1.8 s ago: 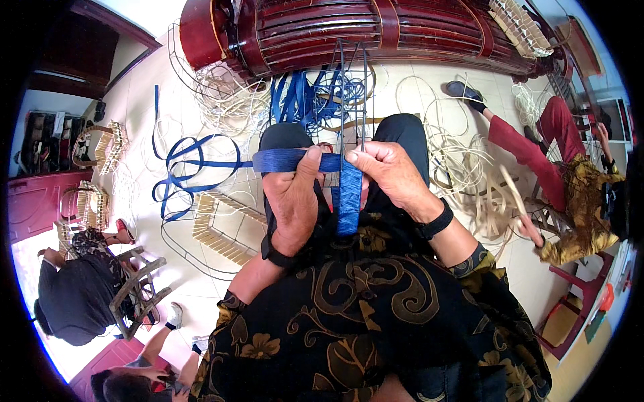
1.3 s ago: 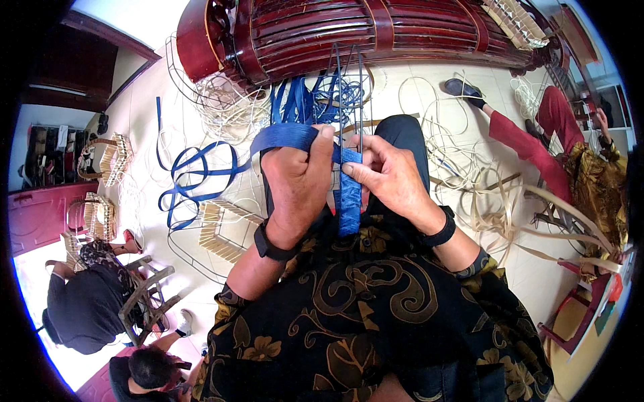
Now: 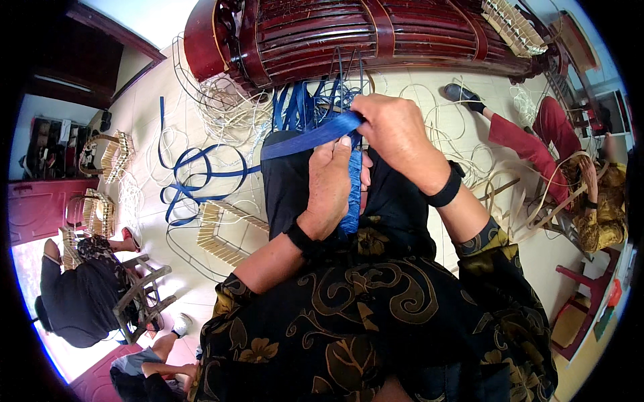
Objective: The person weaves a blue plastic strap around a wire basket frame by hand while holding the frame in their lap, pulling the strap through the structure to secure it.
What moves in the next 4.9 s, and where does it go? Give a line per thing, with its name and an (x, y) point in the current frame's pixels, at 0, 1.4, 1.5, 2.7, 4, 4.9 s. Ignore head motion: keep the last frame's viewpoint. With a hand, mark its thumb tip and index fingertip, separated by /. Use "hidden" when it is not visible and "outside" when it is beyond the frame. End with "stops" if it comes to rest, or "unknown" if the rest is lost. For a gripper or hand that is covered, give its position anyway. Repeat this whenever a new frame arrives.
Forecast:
long blue plastic strap: (320, 135) (316, 129) (316, 130) (441, 135) (323, 132) (319, 129)
left hand: (345, 138)/(359, 138) (352, 143)/(358, 140) (352, 142)/(358, 141) (344, 150)/(357, 158) (348, 149)/(347, 128) (344, 148)/(350, 132)
right hand: (361, 121)/(360, 110) (364, 124)/(349, 118) (363, 125)/(346, 119) (572, 168)/(561, 169) (376, 139)/(372, 121) (368, 137)/(365, 125)

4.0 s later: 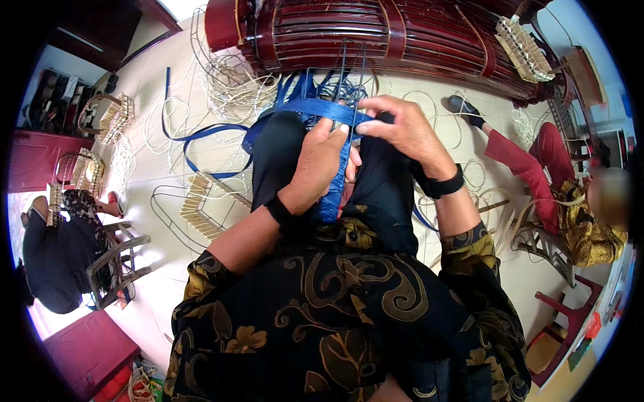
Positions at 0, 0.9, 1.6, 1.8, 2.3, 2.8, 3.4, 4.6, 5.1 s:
long blue plastic strap: (324, 109) (321, 107) (370, 123) (355, 117) (425, 136) (414, 108) (367, 129) (372, 125) (370, 132)
left hand: (346, 127)/(348, 109) (343, 126)/(350, 113) (348, 127)/(356, 128) (341, 127)/(349, 128) (350, 126)/(357, 124) (349, 124)/(354, 125) (347, 127)/(338, 105) (345, 133)/(353, 137) (345, 124)/(354, 137)
right hand: (374, 123)/(373, 106) (367, 119)/(365, 110) (436, 116)/(437, 99) (384, 121)/(383, 119) (553, 149)/(556, 145) (513, 142)/(512, 132) (388, 119)/(387, 103) (368, 132)/(379, 135) (368, 135)/(377, 143)

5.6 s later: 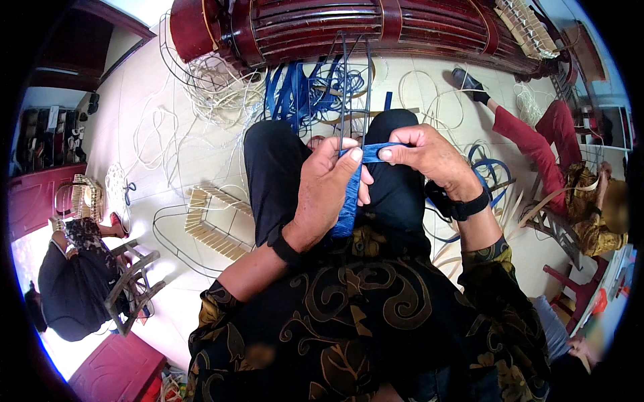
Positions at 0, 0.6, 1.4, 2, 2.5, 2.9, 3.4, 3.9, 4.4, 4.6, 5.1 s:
wire basket frame with blue-wrapped handle: (353, 175) (354, 169) (360, 155) (347, 168) (342, 169) (347, 169) (352, 159) (360, 157) (351, 151) (350, 150) (343, 147)
long blue plastic strap: (376, 152) (356, 145) (349, 129) (359, 135) (350, 150) (352, 143) (362, 146) (375, 139) (377, 134) (377, 136) (365, 137)
left hand: (355, 150)/(360, 156) (350, 143)/(367, 143) (363, 142)/(371, 136) (340, 125)/(349, 135) (331, 125)/(322, 138) (324, 129)/(334, 109) (339, 127)/(363, 124) (349, 141)/(356, 147) (351, 133)/(354, 134) (348, 131)/(350, 129) (324, 129)/(336, 132)
right hand: (381, 154)/(393, 164) (357, 151)/(371, 171) (353, 116)/(351, 131) (365, 115)/(362, 133) (346, 132)/(352, 149) (350, 128)/(353, 144) (357, 132)/(358, 149) (367, 137)/(360, 144) (359, 133)/(351, 137) stops

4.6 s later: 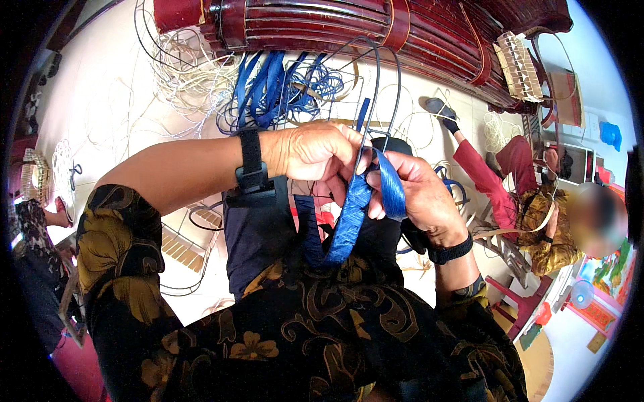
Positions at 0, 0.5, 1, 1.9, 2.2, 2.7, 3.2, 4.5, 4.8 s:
wire basket frame with blue-wrapped handle: (357, 191) (352, 188) (350, 182) (356, 189) (360, 197) (343, 184) (352, 205) (345, 213) (350, 212)
long blue plastic strap: (389, 181) (378, 181) (387, 147) (268, 82) (256, 96) (239, 100) (263, 96) (327, 135) (329, 146)
left hand: (358, 169)/(360, 167) (331, 161)/(345, 169) (331, 148)/(336, 157) (208, 98)/(213, 82) (202, 81)/(212, 79) (160, 93)/(181, 79) (188, 84)/(205, 79) (305, 128)/(314, 98) (326, 134)/(310, 127)
right hand: (371, 173)/(361, 176) (370, 177)/(361, 183) (415, 157)/(407, 146) (342, 136)/(351, 113) (354, 124)/(354, 97) (356, 145)/(339, 155) (371, 151)/(359, 158) (344, 176)/(332, 182) (349, 176)/(336, 183)

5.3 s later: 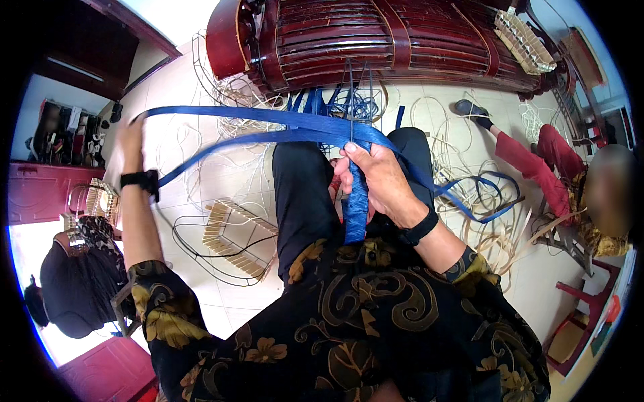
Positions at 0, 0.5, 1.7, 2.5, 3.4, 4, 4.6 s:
long blue plastic strap: (247, 114) (330, 120) (264, 121) (357, 128) (358, 134) (221, 179) (233, 175)
left hand: (148, 122)/(146, 116) (306, 117)/(301, 121) (165, 138)/(166, 137) (345, 138)/(349, 134) (348, 145)/(357, 136) (97, 144)/(87, 145) (372, 166)/(369, 136)

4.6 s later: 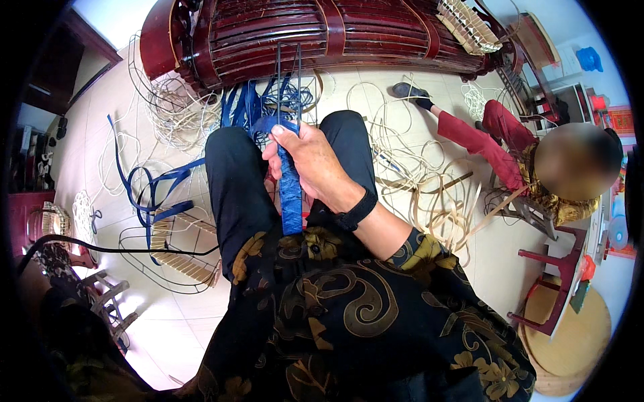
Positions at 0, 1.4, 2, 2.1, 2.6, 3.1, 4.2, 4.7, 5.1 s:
wire basket frame with blue-wrapped handle: (289, 164) (285, 160) (286, 159) (286, 161) (283, 149) stops
long blue plastic strap: (169, 176) (169, 176) (256, 130) (253, 132) (245, 137) (244, 140) (235, 141) (227, 136) (242, 129)
left hand: (289, 143)/(291, 115) (285, 137)/(303, 133) (258, 115)/(289, 130) (258, 116)/(283, 128) (252, 114)/(266, 133) (254, 118)/(263, 124) (263, 113)/(262, 125) (256, 105)/(255, 122) (280, 104)/(274, 90)
right hand: (278, 127)/(274, 138) (275, 135)/(272, 143) (277, 134)/(271, 139) (275, 137)/(269, 139) (274, 156)/(266, 143) (287, 137)/(295, 155) (282, 132)/(299, 149) (281, 125)/(299, 113) (277, 119)/(274, 100)

